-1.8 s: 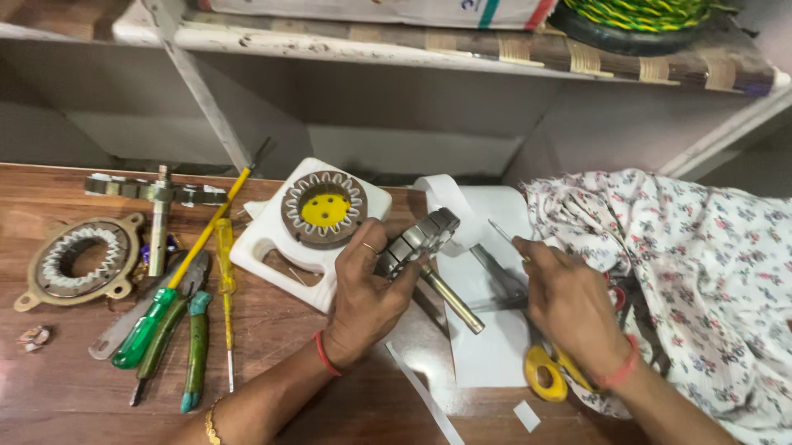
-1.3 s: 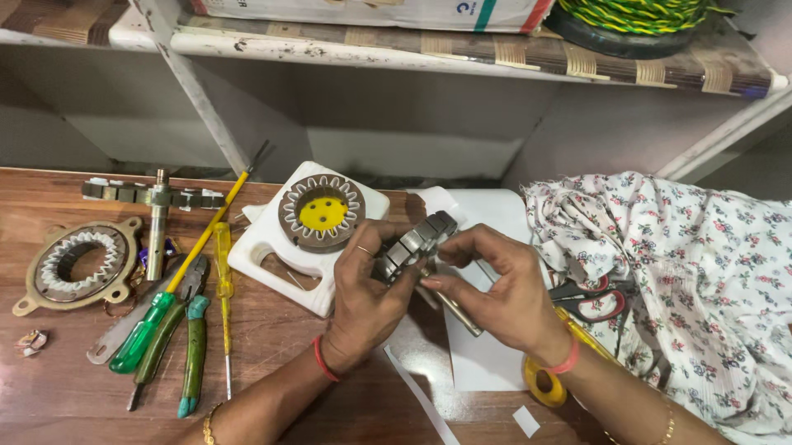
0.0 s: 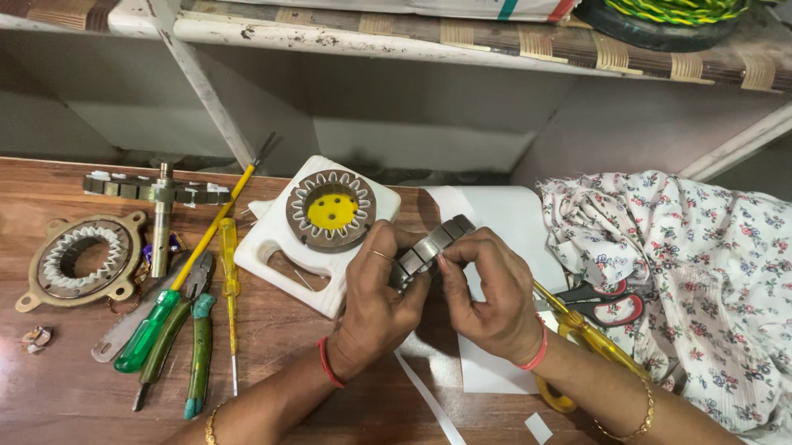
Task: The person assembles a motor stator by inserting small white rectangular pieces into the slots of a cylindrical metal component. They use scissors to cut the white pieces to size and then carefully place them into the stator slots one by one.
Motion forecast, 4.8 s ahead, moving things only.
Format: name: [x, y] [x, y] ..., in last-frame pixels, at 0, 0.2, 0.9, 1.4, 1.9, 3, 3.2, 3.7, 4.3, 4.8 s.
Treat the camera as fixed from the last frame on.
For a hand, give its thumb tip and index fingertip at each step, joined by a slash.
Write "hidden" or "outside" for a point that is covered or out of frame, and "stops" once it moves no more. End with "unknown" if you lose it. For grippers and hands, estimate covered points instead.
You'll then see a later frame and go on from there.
left hand: [423, 270]/[413, 247] [424, 275]/[427, 228] [426, 273]/[420, 245] [434, 273]/[422, 245] [431, 272]/[432, 232] [446, 273]/[440, 231] [444, 265]/[453, 231] [450, 270]/[443, 226] [446, 271]/[436, 225] [403, 289]/[412, 274]
right hand: [443, 261]/[454, 256] [445, 259]/[456, 260] [433, 264]/[453, 252] [438, 258]/[453, 247] [441, 263]/[455, 251] [493, 267]/[489, 258] [492, 268]/[492, 264] [476, 266]/[477, 261] [494, 237]/[502, 216] [491, 232]/[491, 219]

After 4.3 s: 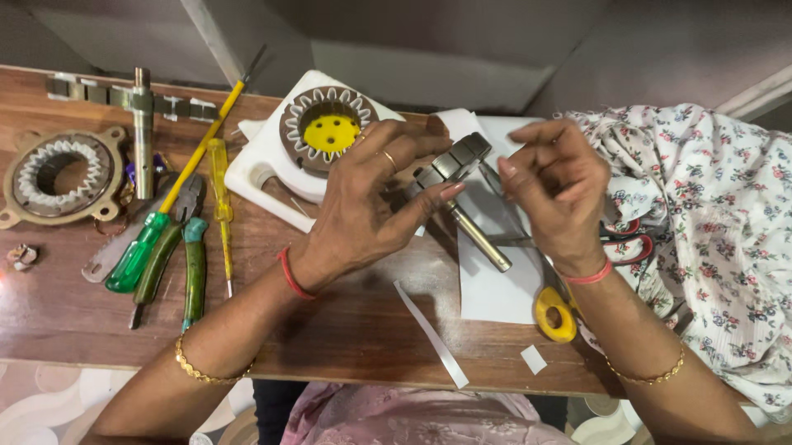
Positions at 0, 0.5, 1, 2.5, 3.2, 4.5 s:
slotted metal stator with shaft: [448, 171] [447, 177] [440, 180] stops
yellow-handled scissors: [542, 272] [542, 272] [542, 272] [542, 272] [559, 267] [601, 301]
small white insulation paper piece: hidden hidden hidden hidden [542, 248] [512, 256]
left hand: [452, 196]/[444, 142] [402, 214]/[413, 196] [371, 430]/[401, 398] [419, 298]/[417, 266] [521, 275]/[515, 251] [526, 266]/[522, 233]
right hand: [506, 164]/[517, 141] [503, 158]/[503, 146] [499, 157]/[500, 140] [550, 199]/[556, 182] [561, 313]/[592, 269] [625, 340]/[626, 286]

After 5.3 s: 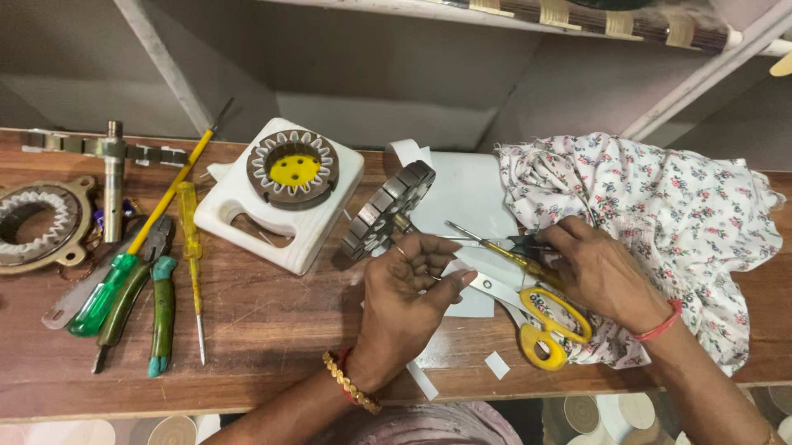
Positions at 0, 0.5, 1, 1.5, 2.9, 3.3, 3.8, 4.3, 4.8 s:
black and red scissors: [525, 245] [554, 271] [547, 280] [516, 287] [518, 300] [521, 299] [521, 302] [543, 255] [520, 236]
small white insulation paper piece: [459, 267] [468, 252] [476, 246] [464, 247] [475, 263] [484, 274] [491, 284] [484, 271] [470, 269]
left hand: [470, 277]/[462, 256] [474, 260]/[471, 243] [475, 252]/[474, 230] [468, 249]/[464, 240] [467, 263]/[446, 240] [474, 266]/[453, 245] [487, 273]/[457, 254] [477, 268]/[473, 240] [466, 276]/[468, 231]
right hand: [549, 266]/[540, 237] [597, 299]/[597, 266] [568, 346]/[555, 286] [532, 361]/[536, 283] [529, 364]/[532, 312] [528, 360]/[532, 310] [522, 366]/[532, 315] [551, 298]/[569, 272] [509, 284]/[497, 238]

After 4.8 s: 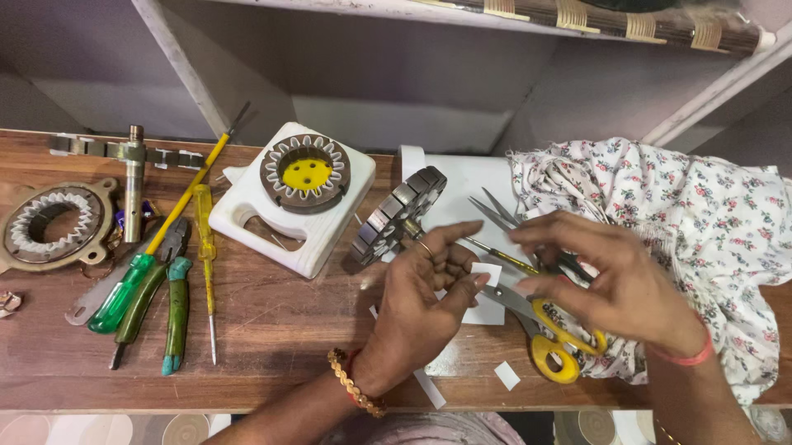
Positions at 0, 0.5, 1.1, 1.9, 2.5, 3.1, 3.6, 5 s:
slotted metal stator with shaft: [398, 216] [398, 216] [398, 216] [398, 216] [398, 216] [411, 202] [408, 198] [406, 205]
black and red scissors: [538, 244] [551, 245] [569, 247] stops
small white insulation paper piece: [485, 274] [442, 249] [428, 179] [421, 200] [418, 207] [425, 203] hidden hidden
left hand: [481, 282]/[485, 237] [436, 254]/[436, 181] [427, 178]/[428, 180] [422, 198]/[417, 196] [403, 205]/[408, 157] [408, 250]/[437, 161] [399, 245]/[435, 162] [393, 251]/[434, 173]
right hand: [525, 292]/[514, 244] [465, 255]/[451, 241] [448, 184]/[443, 174] [431, 208]/[434, 195] [430, 210]/[433, 205] [439, 203]/[437, 203] [422, 200]/[429, 198] [423, 212]/[412, 177]

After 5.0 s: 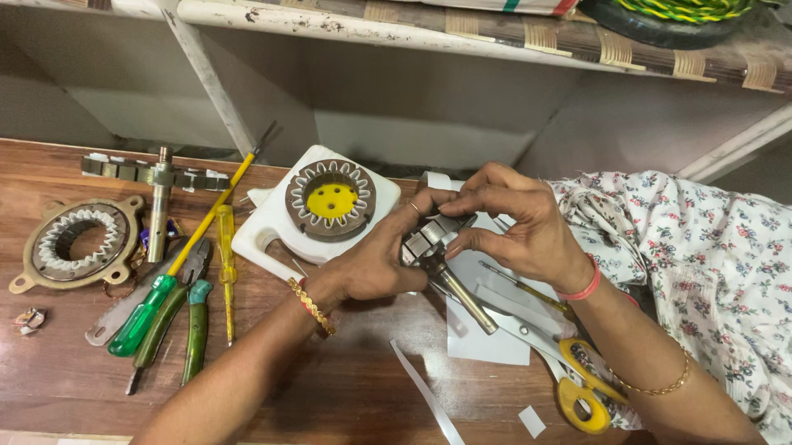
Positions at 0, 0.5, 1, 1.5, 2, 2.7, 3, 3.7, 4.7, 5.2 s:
left hand: [420, 282]/[464, 203] [422, 280]/[462, 206] [425, 281]/[466, 202] [436, 280]/[460, 199] [456, 286]/[433, 168] [479, 284]/[431, 174] [466, 291]/[440, 179] [443, 291]/[447, 180] [413, 279]/[457, 217] [420, 260]/[444, 233]
right hand: [452, 245]/[443, 210] [441, 245]/[451, 217] [449, 250]/[440, 208] [449, 250]/[471, 220] [465, 232]/[461, 219] [474, 216]/[467, 203] [471, 225]/[464, 211] [476, 222]/[463, 216] [459, 254]/[446, 212] [458, 248]/[453, 215]

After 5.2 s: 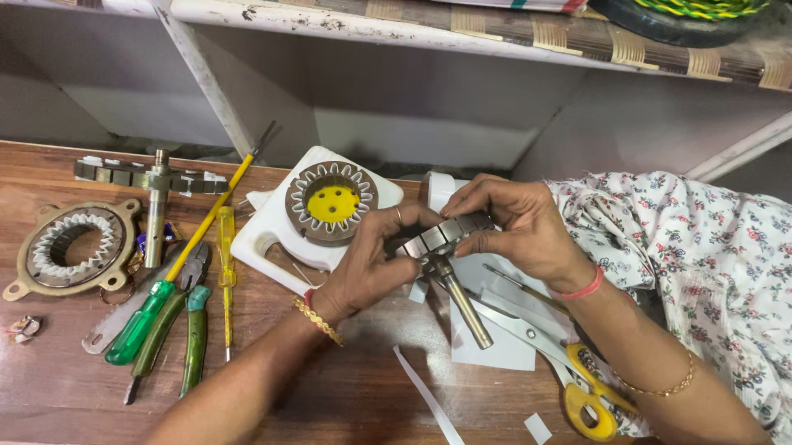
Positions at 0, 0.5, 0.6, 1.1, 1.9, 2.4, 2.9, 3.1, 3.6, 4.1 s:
slotted metal stator with shaft: [441, 237] [444, 236] [444, 236] [443, 234] [443, 235] [444, 236] [444, 235] [444, 234] [442, 238] [467, 258]
left hand: [419, 265]/[444, 237] [418, 265]/[442, 238] [416, 264]/[440, 237] [415, 262]/[437, 234] [417, 260]/[438, 232] [414, 262]/[438, 237] [412, 263]/[438, 236] [414, 261]/[439, 236] [425, 266]/[440, 224] [514, 320]/[442, 214]
right hand: [458, 252]/[453, 219] [455, 257]/[451, 220] [461, 265]/[452, 221] [455, 245]/[444, 219] [450, 252]/[443, 217] [448, 253]/[444, 220] [466, 267]/[448, 222] [458, 253]/[449, 220] [458, 253]/[439, 208] [496, 259]/[439, 201]

